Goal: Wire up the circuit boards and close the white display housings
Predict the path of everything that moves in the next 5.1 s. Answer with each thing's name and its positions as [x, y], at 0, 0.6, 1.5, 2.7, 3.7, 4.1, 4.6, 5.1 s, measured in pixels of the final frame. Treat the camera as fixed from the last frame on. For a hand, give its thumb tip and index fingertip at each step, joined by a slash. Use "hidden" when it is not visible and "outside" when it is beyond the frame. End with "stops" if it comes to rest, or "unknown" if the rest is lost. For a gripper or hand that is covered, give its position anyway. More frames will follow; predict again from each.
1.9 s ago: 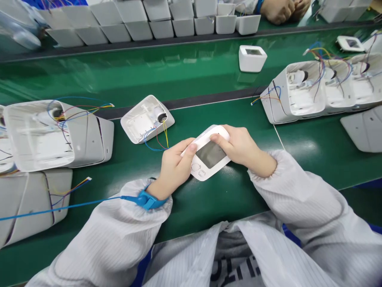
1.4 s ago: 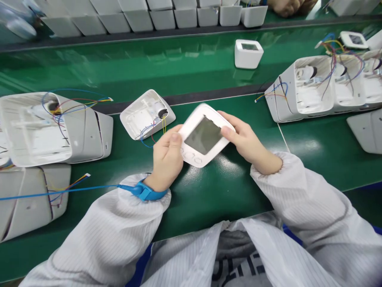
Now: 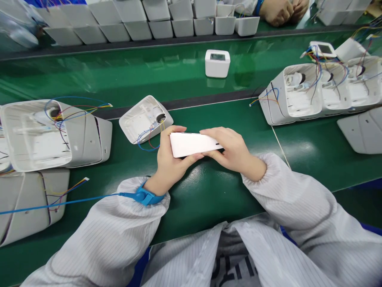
assembled white monitor with screen: [195, 144] [212, 107] [146, 68] stops
white base housing with pump and wires: [146, 120] [146, 120] [146, 120] [146, 119] [205, 137] [204, 138] [202, 141] [200, 145]
left hand: [204, 154]/[184, 128] [207, 159]/[208, 146] [205, 158]/[207, 150] [185, 141]/[182, 125] [180, 153]/[186, 159] [192, 156]/[195, 158] [191, 149]/[193, 154] [191, 145]/[196, 134]
right hand: [202, 151]/[198, 134] [236, 103]/[234, 117] [214, 120]/[211, 119] [214, 122]/[211, 121] [215, 122]/[210, 116] [214, 123]/[209, 118] [214, 125]/[207, 121] [216, 105]/[211, 108]

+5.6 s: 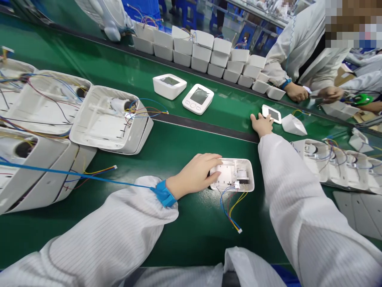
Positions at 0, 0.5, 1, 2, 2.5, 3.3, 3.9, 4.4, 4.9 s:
white base housing with pump and wires: [232, 175] [232, 174] [233, 190] stops
white display panel with circuit board: [272, 114] [264, 108] [236, 174] [234, 174] [237, 177] [240, 177] [239, 177] [236, 175] [239, 180]
left hand: [220, 172]/[224, 165] [220, 170]/[224, 162] [222, 170]/[231, 161] [220, 170]/[231, 157] [225, 177]/[228, 157] [225, 179]/[229, 161] [229, 184]/[235, 163] [227, 186]/[233, 173] [229, 189]/[232, 183]
right hand: [252, 115]/[259, 114] [265, 115]/[265, 108] [254, 168]/[258, 158] [235, 175]/[232, 170] [237, 165]/[237, 165] [239, 164]/[238, 168] [235, 171]/[232, 177] [234, 171]/[234, 177] [235, 175]/[245, 156]

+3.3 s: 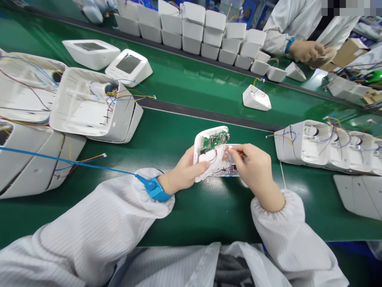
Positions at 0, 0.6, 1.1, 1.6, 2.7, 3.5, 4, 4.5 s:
white display panel with circuit board: [211, 151] [215, 155] [216, 154] [219, 159] [218, 149] [209, 145] [214, 148] [212, 158]
white base housing with pump and wires: [257, 98] [257, 98] [257, 98] [257, 98] [257, 98] [201, 89] [180, 119] [180, 119]
left hand: [214, 163]/[220, 146] [218, 169]/[226, 147] [217, 171]/[224, 158] [217, 174]/[223, 169] [224, 170]/[216, 132] [219, 179]/[215, 127] [217, 179]/[217, 132] [216, 189]/[223, 141]
right hand: [231, 150]/[231, 154] [225, 156]/[223, 163] [225, 157]/[226, 162] [226, 160]/[235, 139] [226, 160]/[228, 149] [205, 98]/[205, 97] [216, 127]/[215, 130] [223, 162]/[218, 160]

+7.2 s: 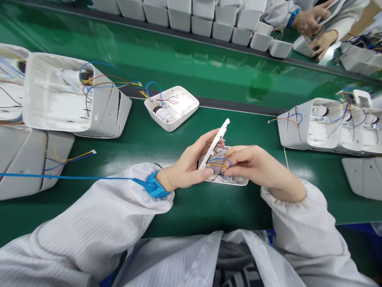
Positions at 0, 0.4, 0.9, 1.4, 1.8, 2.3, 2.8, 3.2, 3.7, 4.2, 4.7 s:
white base housing with pump and wires: [227, 170] [227, 170] [227, 170] [227, 171] [227, 173] [223, 158] [217, 149] [218, 151] [211, 148] [211, 142] [216, 115]
white display panel with circuit board: [214, 146] [220, 150] [226, 152] [233, 167] [227, 172] [216, 158] hidden hidden hidden [190, 157] hidden
left hand: [213, 179]/[224, 137] [218, 183]/[224, 134] [221, 184]/[225, 135] [216, 182]/[240, 155] [221, 195]/[235, 155] [225, 174]/[224, 140] [216, 150]/[220, 142] [220, 157]/[222, 145] [215, 148]/[217, 139] [212, 142]/[214, 136] [204, 133]/[203, 116]
right hand: [224, 174]/[224, 176] [224, 157]/[219, 160] [227, 153]/[222, 158] [229, 158]/[225, 158] [222, 144]/[218, 142] [227, 136]/[229, 125] [231, 140]/[228, 125] [229, 142]/[228, 137] [237, 136]/[229, 127] [229, 136]/[225, 130] [228, 143]/[233, 128]

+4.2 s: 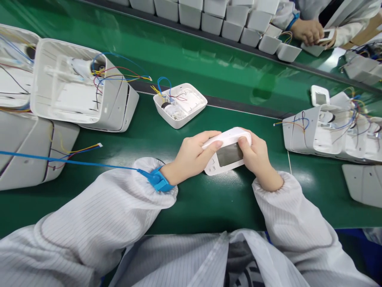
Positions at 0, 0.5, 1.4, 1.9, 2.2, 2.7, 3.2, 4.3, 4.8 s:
white base housing with pump and wires: [227, 141] [244, 114] [233, 148] hidden [251, 122] [223, 52] stops
white display panel with circuit board: [227, 155] hidden hidden hidden [252, 119] [223, 47] stops
white base housing with pump and wires: [180, 104] [180, 104] [180, 104] [180, 104] [180, 104] [180, 104] [180, 104] [229, 156] [225, 170]
white display panel with circuit board: [320, 96] [320, 96] [320, 96] [320, 96] [320, 96] [320, 96] [320, 96] [266, 82] hidden
left hand: [221, 141]/[221, 135] [215, 132]/[213, 115] [232, 160]/[218, 133] [226, 151]/[217, 117] [223, 154]/[224, 128] [223, 156]/[224, 143] [222, 156]/[225, 143] [214, 150]/[224, 144] [213, 134]/[222, 120]
right hand: [238, 137]/[232, 130] [237, 143]/[241, 128] [226, 155]/[225, 137] [231, 150]/[234, 131] [261, 119]/[254, 133] [238, 112]/[239, 101] [234, 110]/[234, 104] [273, 97]/[281, 89] [244, 130]/[237, 128]

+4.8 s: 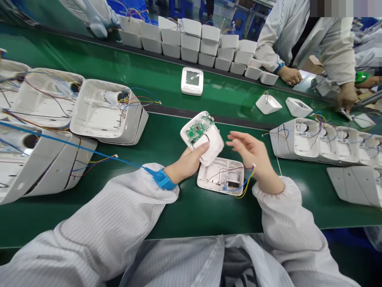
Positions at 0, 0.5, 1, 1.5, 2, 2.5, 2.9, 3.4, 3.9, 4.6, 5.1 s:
white display panel with circuit board: [202, 138] [211, 145] [210, 141] [218, 146] [220, 147] [221, 148] [222, 152] [221, 153] [226, 147] [212, 159] [203, 154]
white base housing with pump and wires: [269, 104] [269, 104] [269, 104] [269, 104] [269, 104] [269, 104] [269, 104] [269, 104] [269, 104] [269, 104] [195, 100]
left hand: [212, 143]/[218, 132] [215, 152]/[223, 146] [218, 157]/[226, 146] [222, 163]/[228, 158] unknown
right hand: [236, 140]/[231, 138] [236, 151]/[229, 155] [231, 148]/[230, 149] [226, 156]/[228, 160] [227, 155]/[229, 161] [228, 155]/[230, 159] [227, 155]/[234, 136] [226, 156]/[229, 137] [231, 162]/[232, 164] [210, 115]/[215, 97] [203, 109]/[206, 106]

